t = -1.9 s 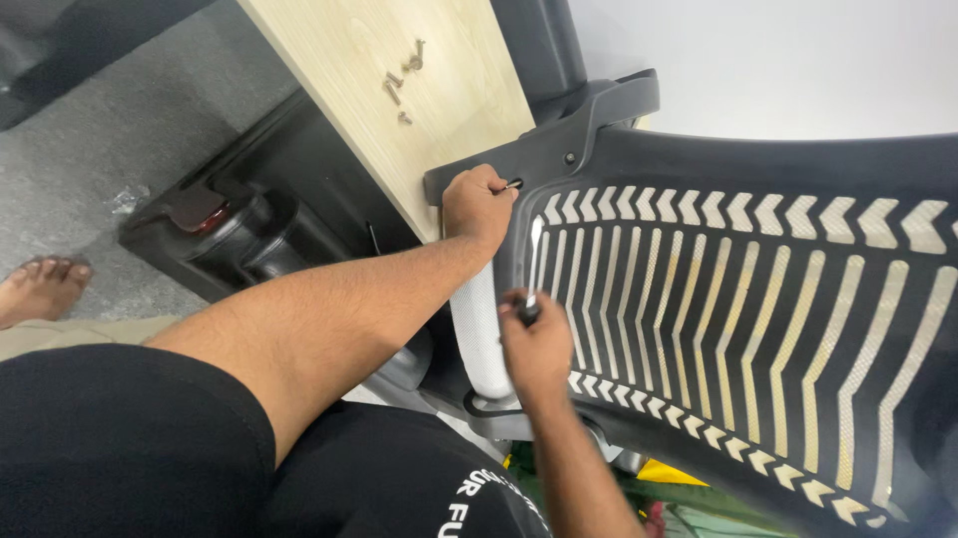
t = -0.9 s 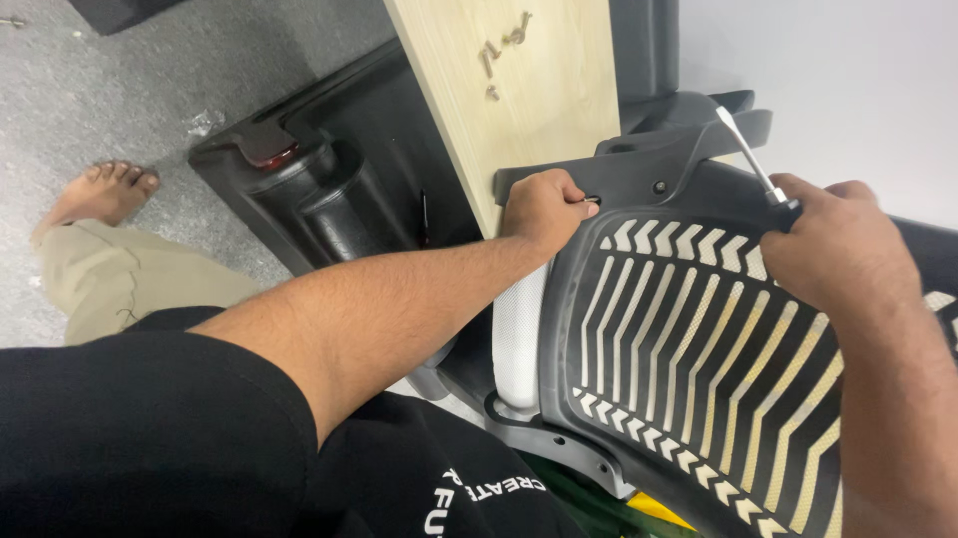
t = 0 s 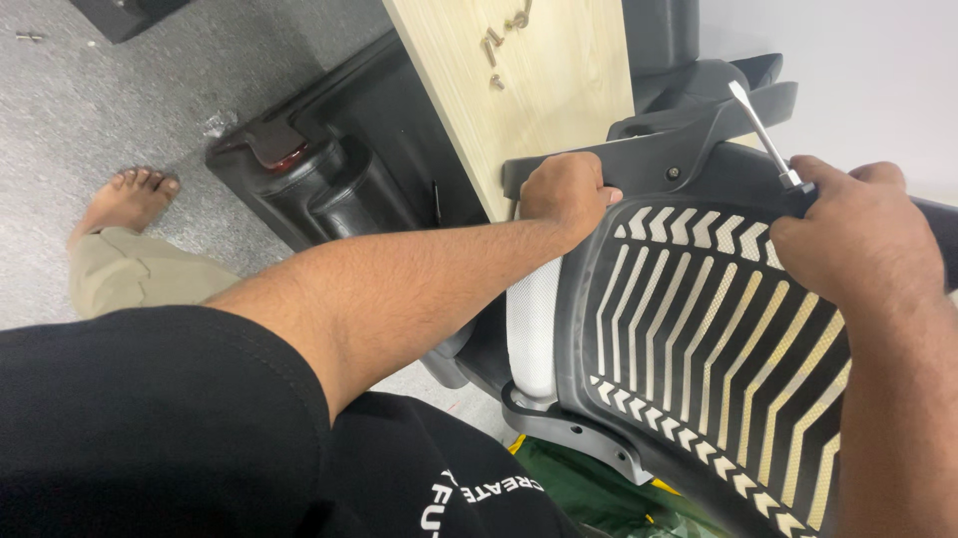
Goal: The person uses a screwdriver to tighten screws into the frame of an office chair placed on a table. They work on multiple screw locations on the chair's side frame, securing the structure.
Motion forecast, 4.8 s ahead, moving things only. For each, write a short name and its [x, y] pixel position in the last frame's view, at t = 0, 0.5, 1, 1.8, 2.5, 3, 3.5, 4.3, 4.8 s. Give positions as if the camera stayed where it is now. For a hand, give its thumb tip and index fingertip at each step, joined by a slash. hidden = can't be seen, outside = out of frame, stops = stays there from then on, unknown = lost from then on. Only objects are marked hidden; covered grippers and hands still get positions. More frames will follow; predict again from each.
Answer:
black-handled screwdriver: [789, 176] [800, 142] [833, 139] [775, 179] [539, 314] [551, 273] [612, 252] [621, 277] [588, 285]
black and white office chair: [726, 336] [733, 311] [738, 307] [690, 306] [661, 334] [651, 340] [644, 345] [648, 368] [620, 371]
metal screw: [611, 180] [615, 171] [618, 163] [637, 155] hidden hidden hidden hidden hidden
left hand: [619, 196]/[597, 199] [623, 186]/[596, 169] [623, 180]/[604, 165] [639, 165]/[620, 149] [638, 142]/[635, 112] unknown
right hand: [811, 239]/[821, 166] [814, 195]/[821, 131] [826, 193]/[832, 136] [734, 204]/[741, 191] [588, 299]/[559, 282] [532, 248]/[530, 256] [627, 254]/[607, 230] [642, 281]/[624, 262] [605, 293]/[590, 265]

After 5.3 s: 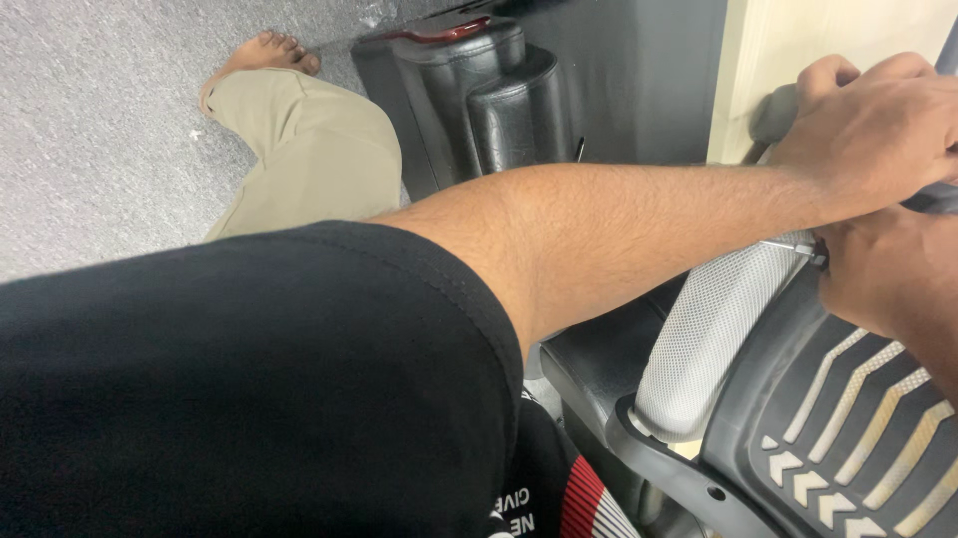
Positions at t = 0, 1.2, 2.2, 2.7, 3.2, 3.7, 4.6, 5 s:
black-handled screwdriver: [804, 250] [779, 267] [776, 249] [775, 255] [792, 218] hidden hidden hidden
black and white office chair: [861, 374] [868, 383] [853, 383] [849, 382] [860, 355] [859, 338] [886, 307] [872, 315]
left hand: outside/[950, 148] [950, 211]/[908, 184] [947, 179]/[957, 151] [909, 179]/[935, 170] outside outside/[891, 120] [942, 73]/[869, 127] [904, 71]/[845, 102]
right hand: [843, 262]/[824, 227] [840, 278]/[812, 245] [828, 261]/[808, 241] [826, 261]/[822, 244] [848, 228]/[823, 203] [834, 229]/[833, 211] [817, 208]/[819, 195] [809, 212]/[817, 209]

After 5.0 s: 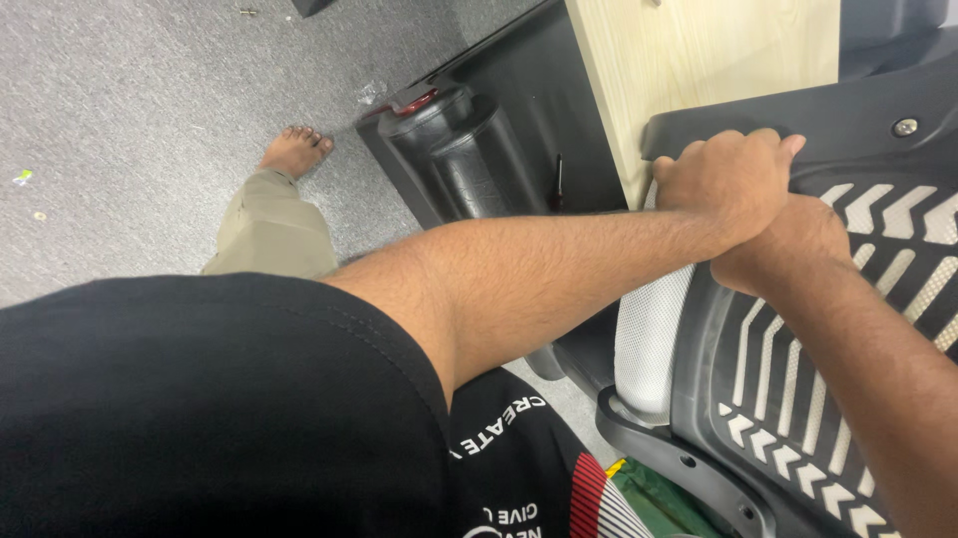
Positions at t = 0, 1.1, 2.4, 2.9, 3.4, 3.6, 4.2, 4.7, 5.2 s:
black-handled screwdriver: hidden hidden [595, 297] [616, 265] [630, 239] [634, 236] [637, 229] [632, 230] [643, 234]
black and white office chair: [808, 344] [902, 335] [831, 337] [796, 304] [786, 307] [787, 310] [794, 306] [797, 311] [803, 311]
metal screw: hidden [744, 173] hidden [693, 178] [692, 184] [694, 184] [706, 179] [702, 183] [710, 179]
left hand: [796, 143]/[762, 169] [741, 174]/[731, 167] [703, 191]/[674, 205] [693, 169]/[682, 173] [693, 175]/[683, 183] [694, 175]/[683, 185] [698, 172]/[686, 186] [703, 183]/[694, 184] [706, 178]/[698, 185]
right hand: [748, 257]/[754, 256] [717, 265]/[712, 264] [598, 334]/[614, 297] [600, 285]/[602, 263] [626, 249]/[612, 231] [631, 243]/[619, 234] [645, 238]/[621, 228] [631, 235]/[616, 231] [610, 251]/[631, 256]

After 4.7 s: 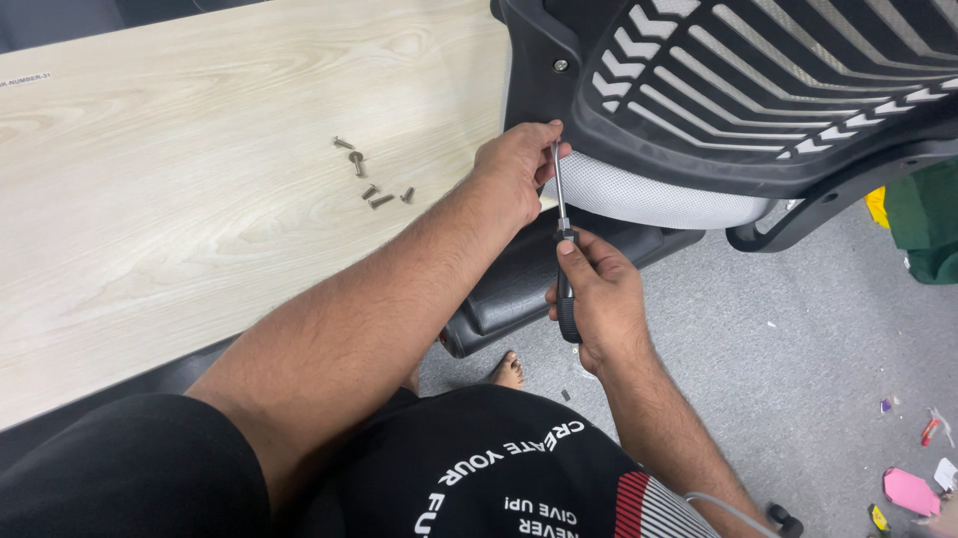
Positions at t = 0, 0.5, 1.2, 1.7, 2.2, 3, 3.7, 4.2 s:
black-handled screwdriver: [564, 232] [572, 225] [578, 224] [570, 225] [578, 223] [597, 224] [586, 222] [602, 226]
black and white office chair: [756, 82] [757, 83] [758, 87] [749, 87] [751, 88] [768, 100] [762, 99] [760, 96]
left hand: [560, 125]/[558, 131] [555, 125]/[557, 136] [553, 136]/[560, 151] [556, 132]/[560, 144] [557, 134]/[563, 142] [648, 34]/[601, 2] [647, 20]/[606, 8] [645, 17]/[609, 9]
right hand: [564, 246]/[560, 238] [567, 274]/[589, 238] [572, 266]/[594, 238] [578, 242]/[555, 240] [573, 256]/[592, 245] [598, 269]/[618, 252] [593, 264]/[611, 243] [604, 272]/[622, 254]

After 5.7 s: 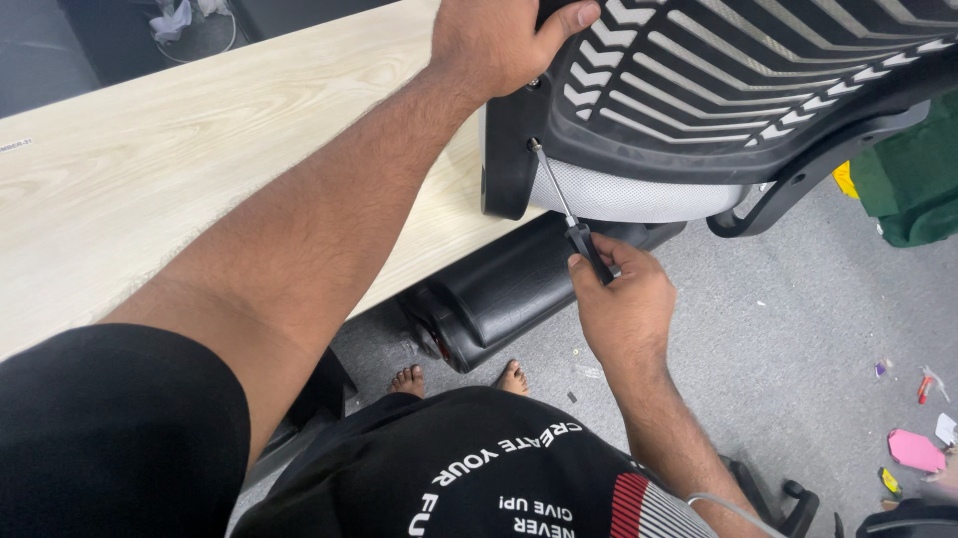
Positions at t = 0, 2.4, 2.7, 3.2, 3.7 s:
black-handled screwdriver: [572, 221] [566, 221] [564, 224] [549, 229] [553, 224]
left hand: [592, 19]/[544, 20] outside/[547, 7] [588, 7]/[553, 13] [589, 5]/[554, 4] [590, 5]/[557, 3]
right hand: [577, 262]/[592, 249] [572, 259]/[589, 232] [575, 248]/[577, 236] [567, 249]/[560, 244] [560, 264]/[578, 232]

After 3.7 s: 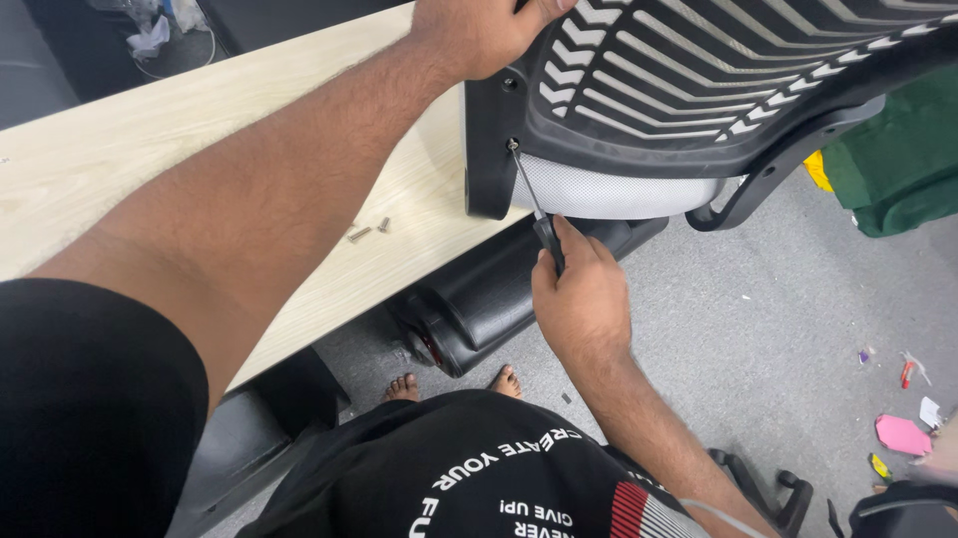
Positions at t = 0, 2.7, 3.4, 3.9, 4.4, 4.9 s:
left hand: [568, 4]/[536, 3] outside outside outside outside outside
right hand: [551, 260]/[567, 228] [553, 242]/[561, 224] [551, 244]/[559, 226] [550, 243]/[554, 227] [540, 241]/[559, 225] [542, 237]/[534, 236]

